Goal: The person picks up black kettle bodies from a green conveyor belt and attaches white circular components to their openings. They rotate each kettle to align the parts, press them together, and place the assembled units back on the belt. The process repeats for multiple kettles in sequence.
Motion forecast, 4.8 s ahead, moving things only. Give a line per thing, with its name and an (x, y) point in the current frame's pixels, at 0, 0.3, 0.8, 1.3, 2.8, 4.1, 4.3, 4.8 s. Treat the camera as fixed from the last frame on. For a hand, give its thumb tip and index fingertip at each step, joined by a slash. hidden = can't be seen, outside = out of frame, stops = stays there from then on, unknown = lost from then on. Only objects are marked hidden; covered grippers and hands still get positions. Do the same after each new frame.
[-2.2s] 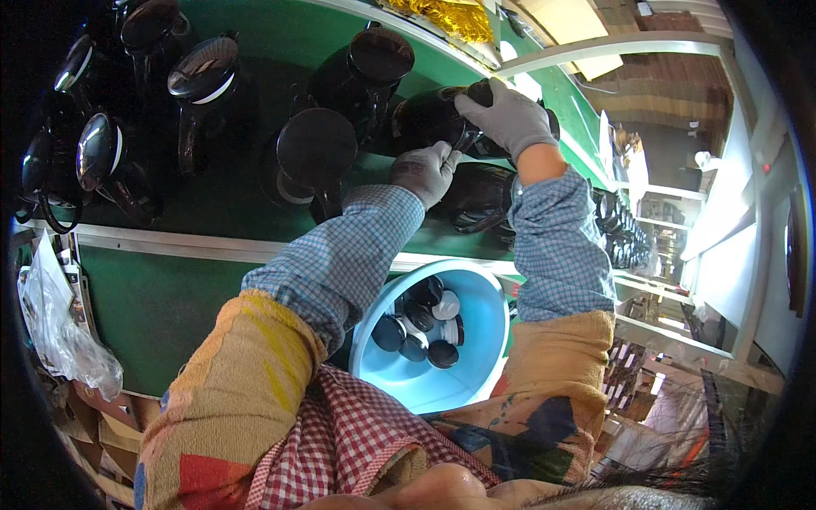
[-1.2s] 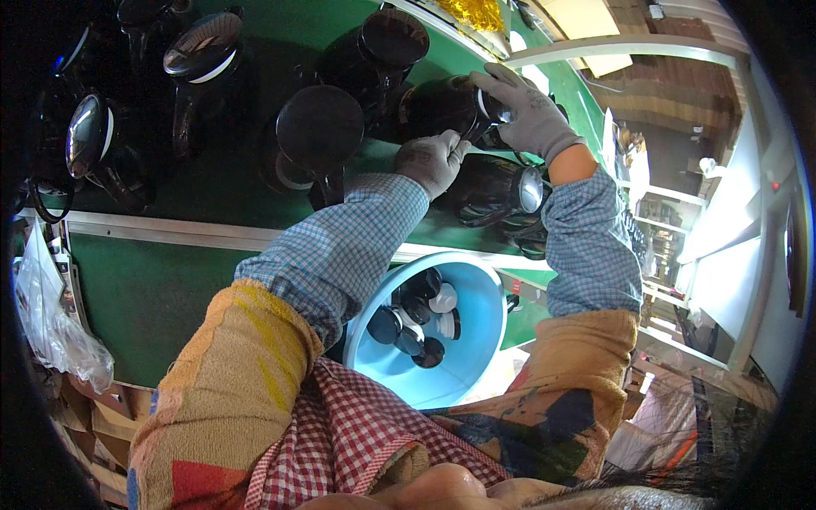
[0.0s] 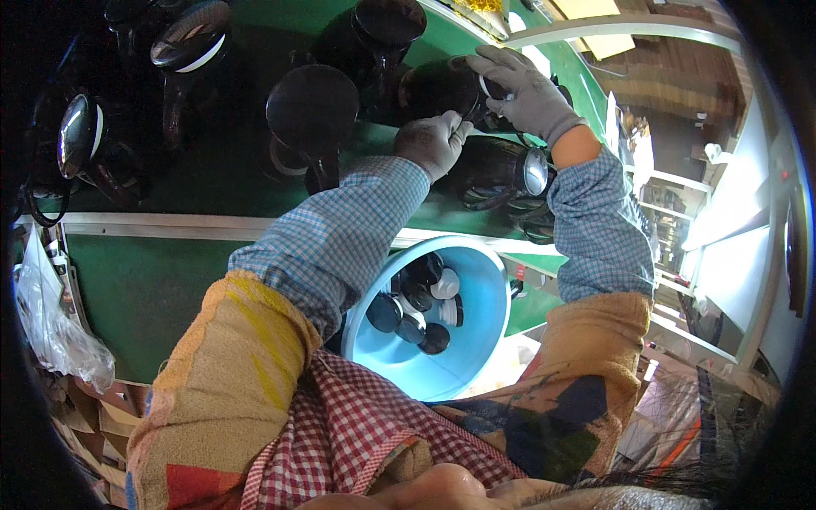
black kettle with lid: (449, 92) (454, 94) (480, 99) (469, 98) (422, 110) stops
black kettle with lid: (370, 46) (370, 46) (370, 46) (370, 46) (382, 55) (388, 51) (392, 48) (396, 55)
left hand: (470, 125)/(452, 128) (466, 122)/(449, 127) (476, 130)/(460, 134) (470, 125)/(455, 129) (422, 111)/(414, 108) (421, 109)/(417, 108) (415, 105)/(411, 107) (418, 110)/(412, 113)
right hand: (489, 102)/(465, 61) (480, 98)/(490, 54) (525, 106)/(542, 73) (475, 65)/(513, 62) (415, 62)/outside (411, 9)/outside outside (405, 38)/(440, 12)

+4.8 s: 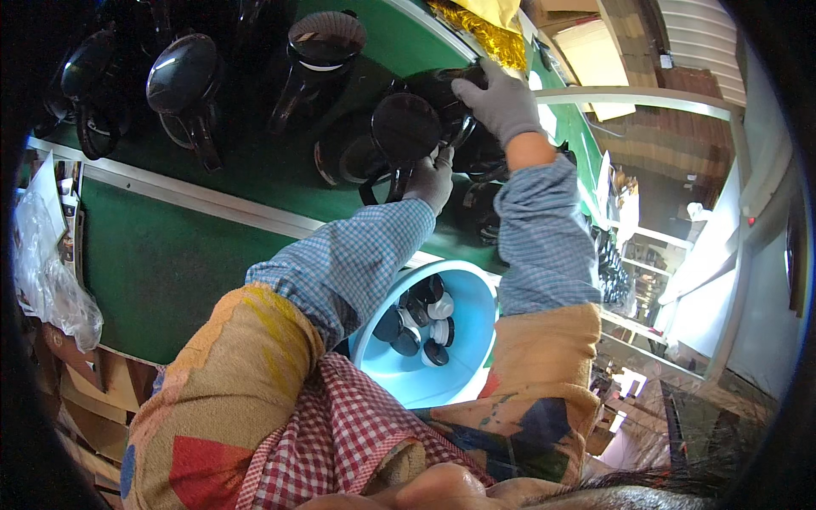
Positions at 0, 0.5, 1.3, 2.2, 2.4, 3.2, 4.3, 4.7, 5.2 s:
black kettle with lid: (440, 97) (453, 96) (475, 92) stops
black kettle with lid: (376, 140) (376, 140) (367, 155) (382, 145) (382, 146) (383, 146) (400, 147) (389, 148) (389, 149)
left hand: (448, 148)/(440, 149) (444, 249)/(452, 216) (392, 216)/(383, 192) (389, 191)/(386, 180) (389, 191)/(388, 179) (390, 190)/(387, 178) (395, 190)/(390, 184) stops
right hand: (455, 86)/(483, 67) (479, 64)/(512, 65) (396, 178)/(400, 94) (432, 177)/(412, 105) (435, 175)/(406, 103) (438, 178)/(411, 108) (443, 144)/(471, 98) (437, 186)/(416, 115) (443, 182)/(418, 120)

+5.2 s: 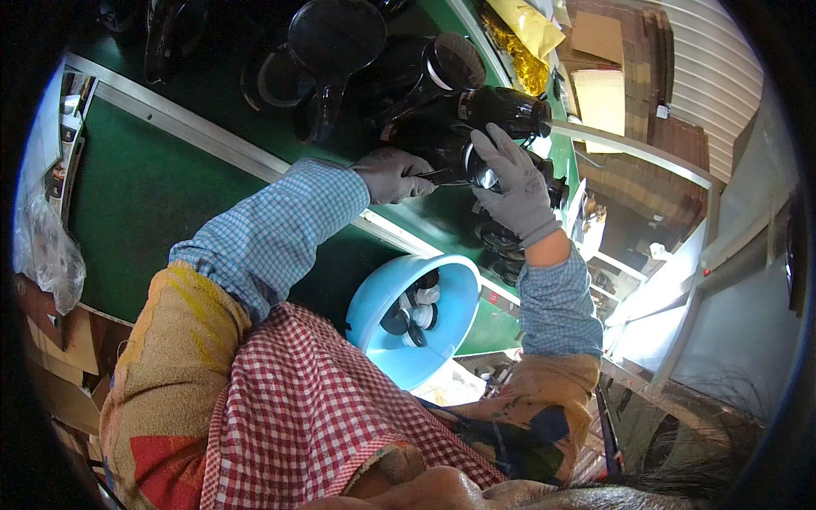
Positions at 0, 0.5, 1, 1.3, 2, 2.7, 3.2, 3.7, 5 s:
black kettle with lid: (436, 148) (437, 148) (436, 147) (439, 147) (440, 154) (428, 154) (472, 213) (477, 221) (477, 221)
black kettle with lid: (421, 75) (421, 75) (421, 75) (421, 75) (421, 75) (421, 75) (421, 75) (411, 107) (412, 119)
left hand: (434, 188)/(423, 179) (435, 189)/(423, 180) (438, 191)/(427, 181) (436, 192)/(426, 186) (428, 189)/(418, 183) (423, 204)/(420, 192) (389, 150)/(373, 96) (390, 159)/(396, 147) (406, 167)/(403, 149)
right hand: (477, 189)/(475, 132) (471, 183)/(501, 132) (493, 183)/(467, 146) (480, 160)/(503, 137) (461, 180)/(491, 129) (458, 148)/(496, 150) (498, 207)/(526, 205) (444, 129)/(474, 66) (489, 117)/(496, 105)

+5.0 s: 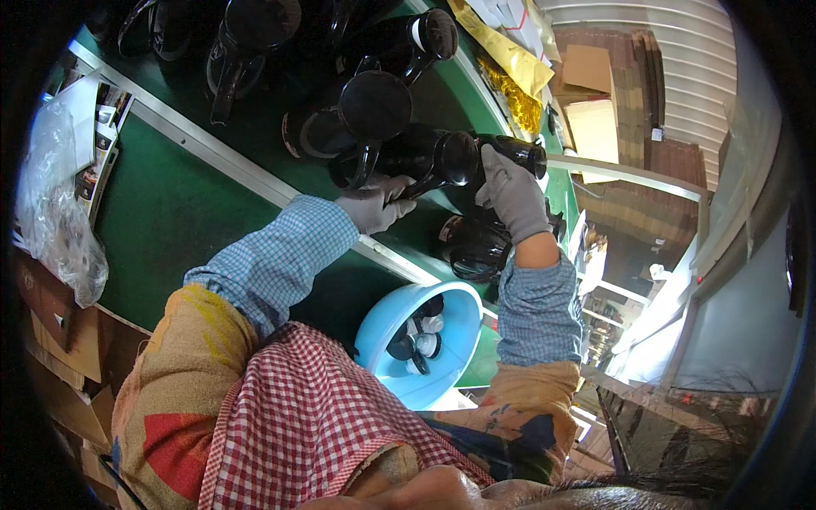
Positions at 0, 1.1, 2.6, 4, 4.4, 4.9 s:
black kettle with lid: (414, 159) (470, 181) hidden (507, 194) hidden hidden
black kettle with lid: (351, 121) (351, 121) (394, 161) (403, 185) (457, 156) hidden
black kettle with lid: (402, 46) (402, 46) (402, 46) (402, 46) (402, 46) (409, 61)
left hand: (410, 202)/(407, 186) (331, 233)/(326, 188) (417, 206)/(398, 211) (431, 246)/(425, 230) (418, 199)/(426, 165) (405, 99)/(408, 95)
right hand: (480, 155)/(488, 143) (492, 182)/(519, 163) (435, 187)/(460, 136) (447, 174)/(465, 157) (482, 142)/(511, 125) (450, 75)/(489, 44)

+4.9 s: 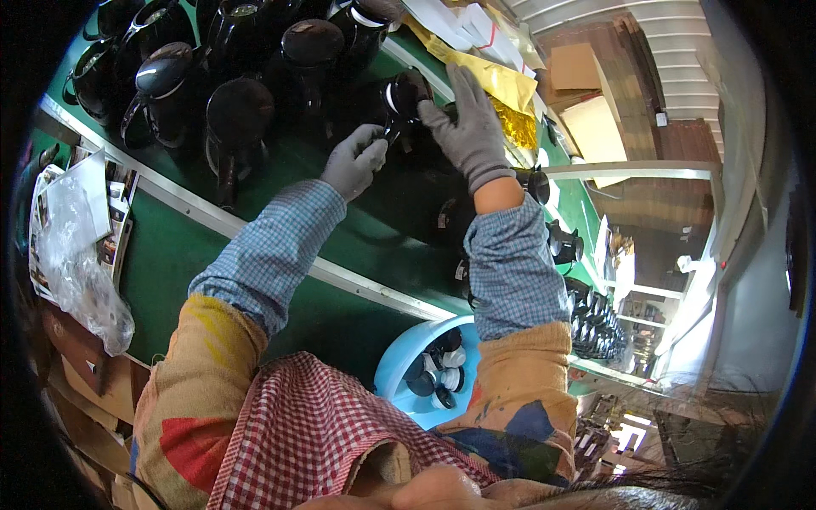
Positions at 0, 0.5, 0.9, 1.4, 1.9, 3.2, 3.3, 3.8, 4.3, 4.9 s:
black kettle with lid: (379, 108) (372, 197) (378, 195) (383, 194) (379, 199) hidden hidden hidden hidden hidden
black kettle with lid: (237, 129) (237, 129) (237, 129) (237, 129) (237, 129) (237, 129) (239, 147) (266, 215) (373, 233) (379, 236)
left hand: (384, 146)/(388, 140) (389, 228)/(394, 218) (393, 226)/(395, 219) (393, 222)/(396, 220) (394, 238)/(397, 232) (258, 203)/(243, 182) (262, 194)/(258, 177) (317, 232)/(315, 236) (389, 258)/(377, 261) (386, 258)/(375, 261)
right hand: (419, 113)/(454, 72) (416, 223)/(417, 149) (421, 193)/(455, 147) (452, 189)/(463, 149) (407, 220)/(419, 165) (388, 225)/(409, 172) (300, 193)/(329, 110) (348, 209)/(351, 133) (411, 231)/(443, 189) (452, 218)/(462, 196)

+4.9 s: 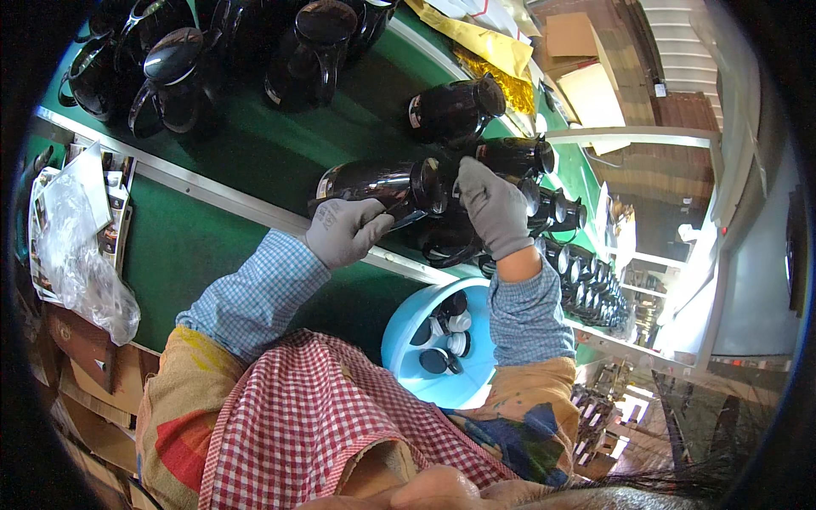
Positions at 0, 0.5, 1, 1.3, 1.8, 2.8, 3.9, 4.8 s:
black kettle with lid: (455, 111) (455, 111) (455, 111) (455, 111) (498, 118) hidden hidden (535, 137)
black kettle with lid: (380, 191) (379, 192) (376, 194) (384, 195) (446, 142) hidden hidden (491, 171)
black kettle with lid: (310, 55) (310, 55) (310, 55) (310, 55) (310, 55) (317, 69) (345, 143) (357, 139)
left hand: (387, 220)/(377, 224) (388, 228)/(378, 231) (397, 238)/(385, 237) (375, 241)/(370, 229) (406, 184)/(404, 174) (352, 112)/(354, 109) (380, 168)/(374, 164) (322, 158)/(330, 153)
right hand: (452, 176)/(460, 155) (417, 215)/(430, 151) (403, 180)/(423, 149) (468, 135)/(487, 150) (500, 125)/(506, 131) (328, 58)/(338, 10) (403, 103)/(420, 91) (354, 153)/(378, 90)

